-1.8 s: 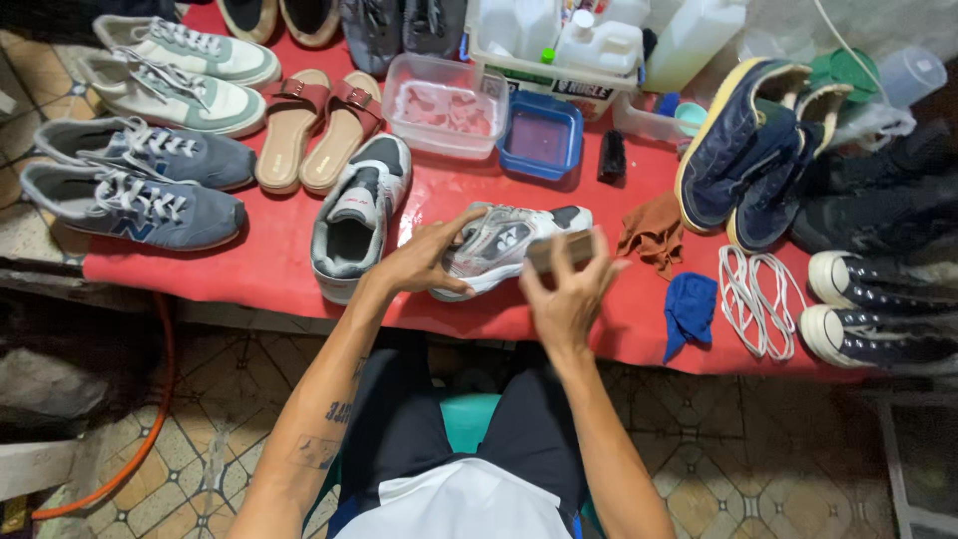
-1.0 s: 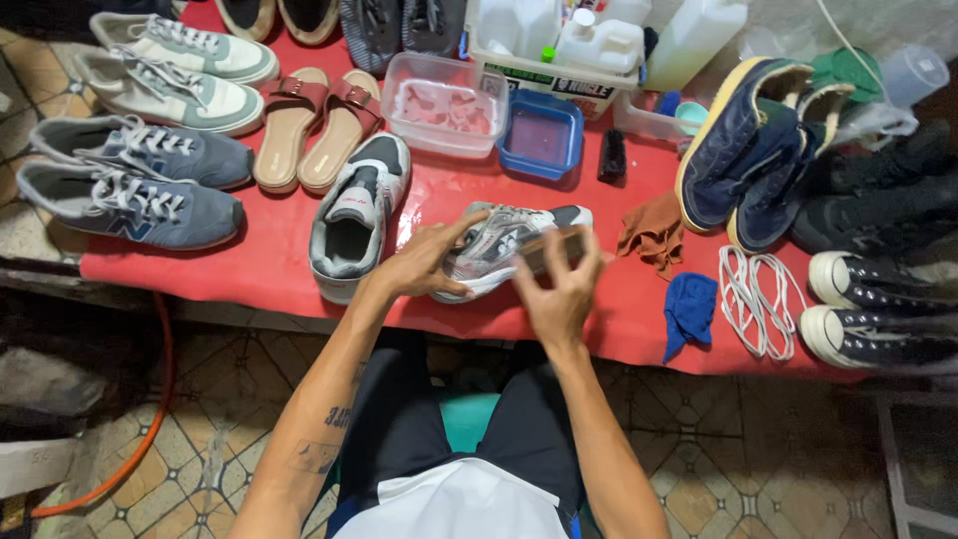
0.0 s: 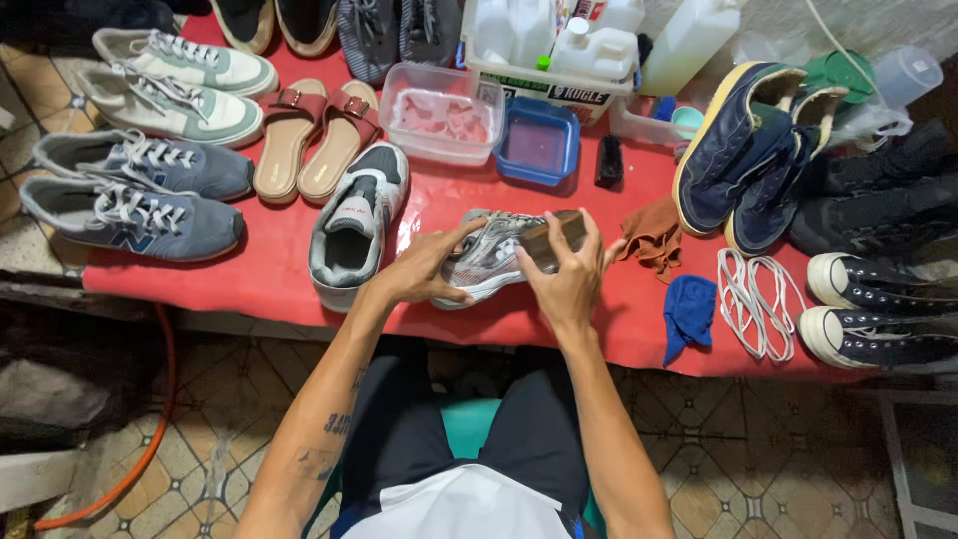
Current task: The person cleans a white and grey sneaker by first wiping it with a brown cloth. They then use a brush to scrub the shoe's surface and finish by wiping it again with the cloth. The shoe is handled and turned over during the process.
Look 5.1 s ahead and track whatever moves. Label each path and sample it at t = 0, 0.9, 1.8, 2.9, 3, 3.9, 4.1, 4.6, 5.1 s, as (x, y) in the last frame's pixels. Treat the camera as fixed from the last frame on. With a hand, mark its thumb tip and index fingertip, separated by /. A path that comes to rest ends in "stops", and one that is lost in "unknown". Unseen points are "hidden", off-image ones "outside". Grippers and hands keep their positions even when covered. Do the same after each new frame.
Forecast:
wooden shoe brush: (552, 241) (493, 260) (519, 242) (479, 278) (459, 283) (553, 243) (530, 255) (543, 253) (565, 258)
left hand: (470, 307)/(485, 221) (465, 307)/(483, 222) (467, 305)/(483, 217) (457, 238)/(486, 213) (453, 238)/(482, 212) (470, 313)/(487, 216) (464, 319)/(487, 215) (458, 298)/(484, 209) (464, 288)/(482, 196)
right hand: (516, 252)/(545, 213) (477, 300)/(476, 253) (493, 267)/(505, 225) (445, 293)/(465, 261) (434, 310)/(438, 273) (521, 258)/(552, 225) (497, 276)/(521, 236) (507, 267)/(535, 236) (528, 267)/(559, 235)

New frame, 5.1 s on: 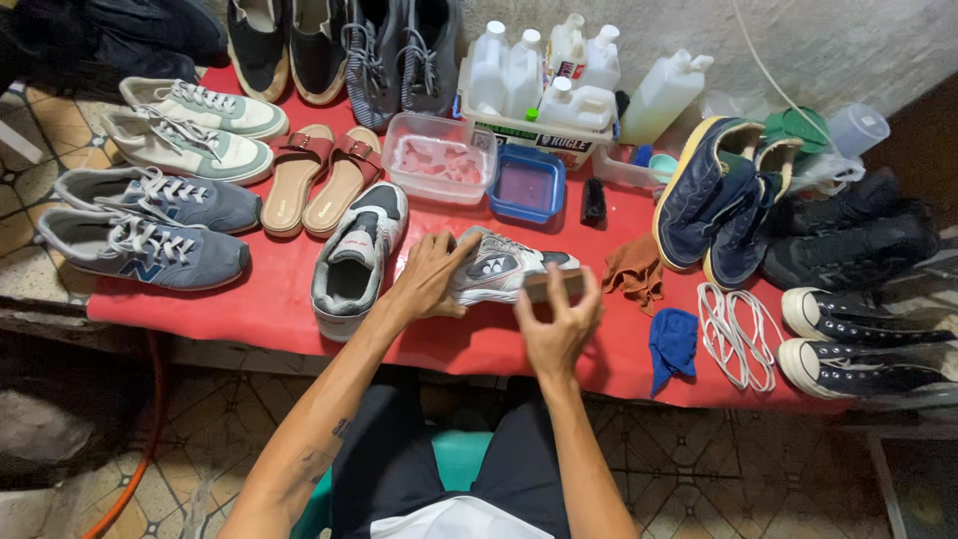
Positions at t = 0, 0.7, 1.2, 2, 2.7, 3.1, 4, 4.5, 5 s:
wooden shoe brush: (555, 287) (520, 294) (554, 286) (536, 273) (489, 279) (521, 275) (494, 267) (518, 261) (544, 266)
right hand: (521, 296)/(549, 265) (487, 317)/(508, 282) (520, 291)/(554, 265) (503, 282)/(537, 260) (466, 309)/(482, 273) (489, 291)/(514, 264) (476, 295)/(490, 264) (486, 279)/(510, 252) (512, 280)/(541, 251)

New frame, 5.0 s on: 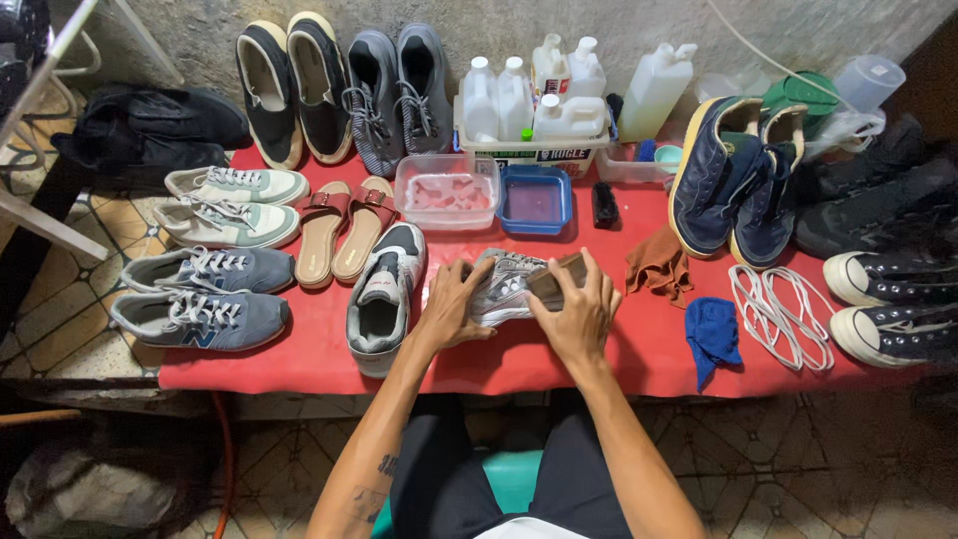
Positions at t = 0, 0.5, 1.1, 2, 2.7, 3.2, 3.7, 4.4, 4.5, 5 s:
wooden shoe brush: (557, 277) (570, 293) (581, 300) (519, 298) (547, 282) (542, 284) (534, 285) (567, 289) (531, 306) (582, 297)
right hand: (528, 296)/(552, 264) (539, 311)/(561, 285) (548, 316)/(572, 292) (499, 329)/(514, 291) (519, 304)/(539, 270) (514, 305)/(534, 275) (516, 308)/(526, 274) (538, 302)/(556, 277) (506, 333)/(522, 297) (550, 308)/(577, 286)

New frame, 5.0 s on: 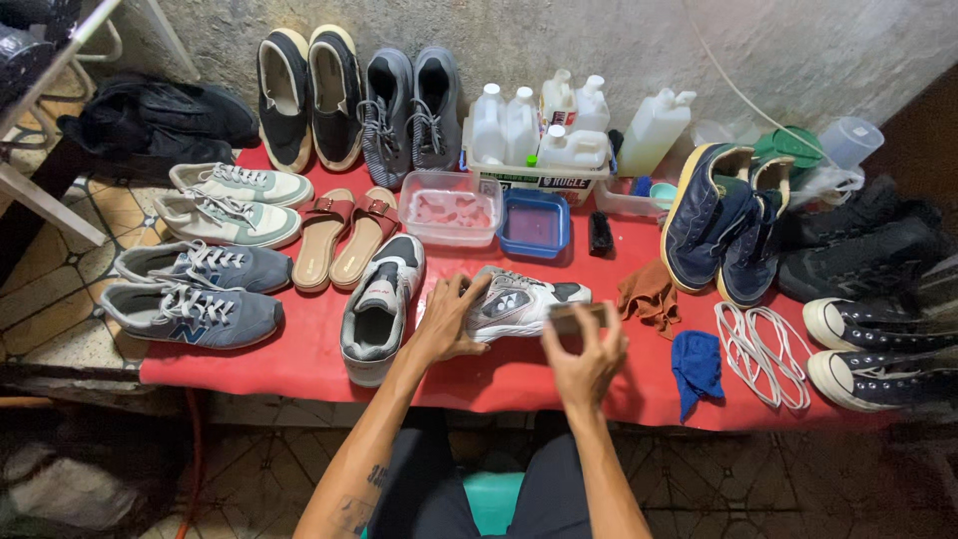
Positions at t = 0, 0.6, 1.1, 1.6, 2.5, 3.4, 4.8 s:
wooden shoe brush: (578, 319) (587, 316) (523, 320) (529, 312) (546, 305) (545, 306) (537, 316)
right hand: (546, 327)/(573, 307) (557, 319)/(587, 302) (498, 346)/(514, 315) (501, 326)/(518, 303) (515, 318)/(540, 292) (516, 319)/(551, 282) (504, 334)/(526, 302)

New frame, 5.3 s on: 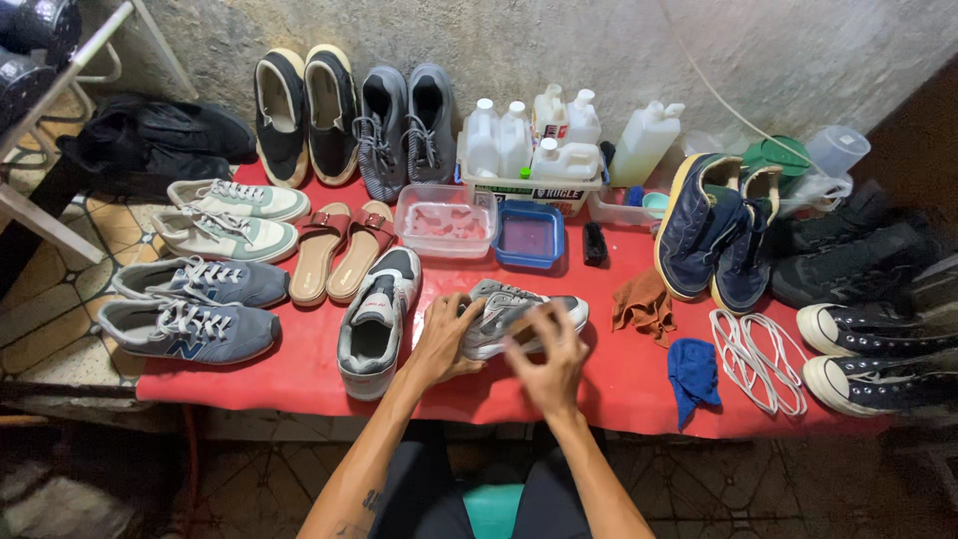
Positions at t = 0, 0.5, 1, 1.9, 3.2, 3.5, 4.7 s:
wooden shoe brush: (533, 328) (522, 328) (510, 326) (576, 331) (499, 329) (489, 324) (576, 323)
left hand: (476, 371)/(483, 304) (478, 371)/(483, 303) (475, 370)/(483, 304) (475, 368)/(483, 304) (462, 315)/(486, 302) stops
right hand: (507, 345)/(526, 315) (495, 351)/(512, 319) (486, 356)/(501, 313) (545, 348)/(574, 315) (475, 360)/(489, 323) (477, 348)/(484, 313) (545, 323)/(578, 301)

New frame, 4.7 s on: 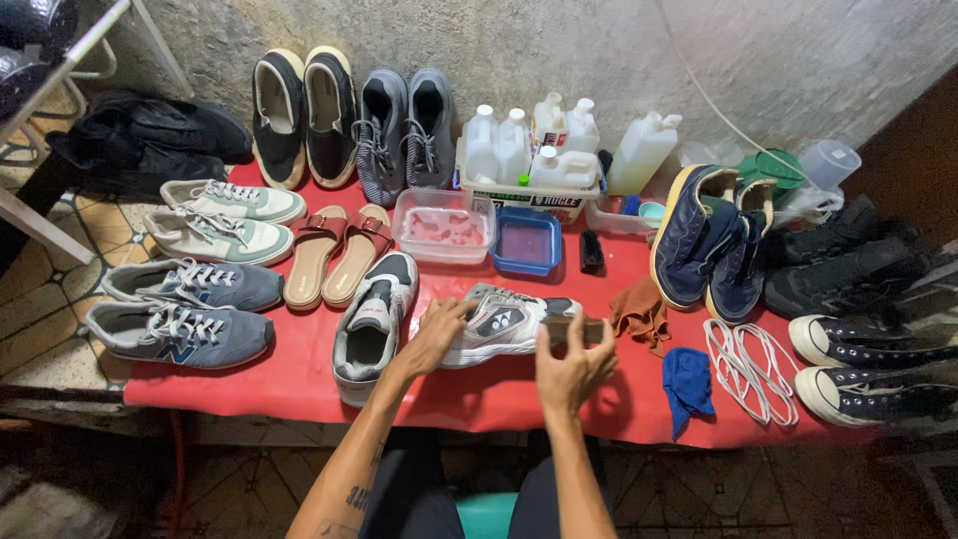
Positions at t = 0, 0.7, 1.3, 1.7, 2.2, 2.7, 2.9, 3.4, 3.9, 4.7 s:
wooden shoe brush: (573, 332) (571, 321) (515, 344) (504, 343) (525, 329) (541, 319) (488, 339) (525, 334) (619, 363) (619, 373)
left hand: (462, 316)/(481, 300) (473, 385)/(478, 302) (480, 369)/(481, 308) (469, 314)/(492, 298) (466, 321)/(487, 304) (466, 320)/(484, 305) (465, 307)/(491, 296) (471, 311)/(488, 295) (463, 312)/(481, 303) (462, 317)/(481, 314)
right hand: (542, 331)/(576, 310) (543, 336)/(573, 308) (490, 370)/(505, 332) (482, 374)/(491, 334) (498, 351)/(514, 314) (510, 334)/(538, 304) (469, 369)/(475, 334) (494, 348)/(516, 319) (596, 376)/(647, 344) (630, 311)/(641, 299)

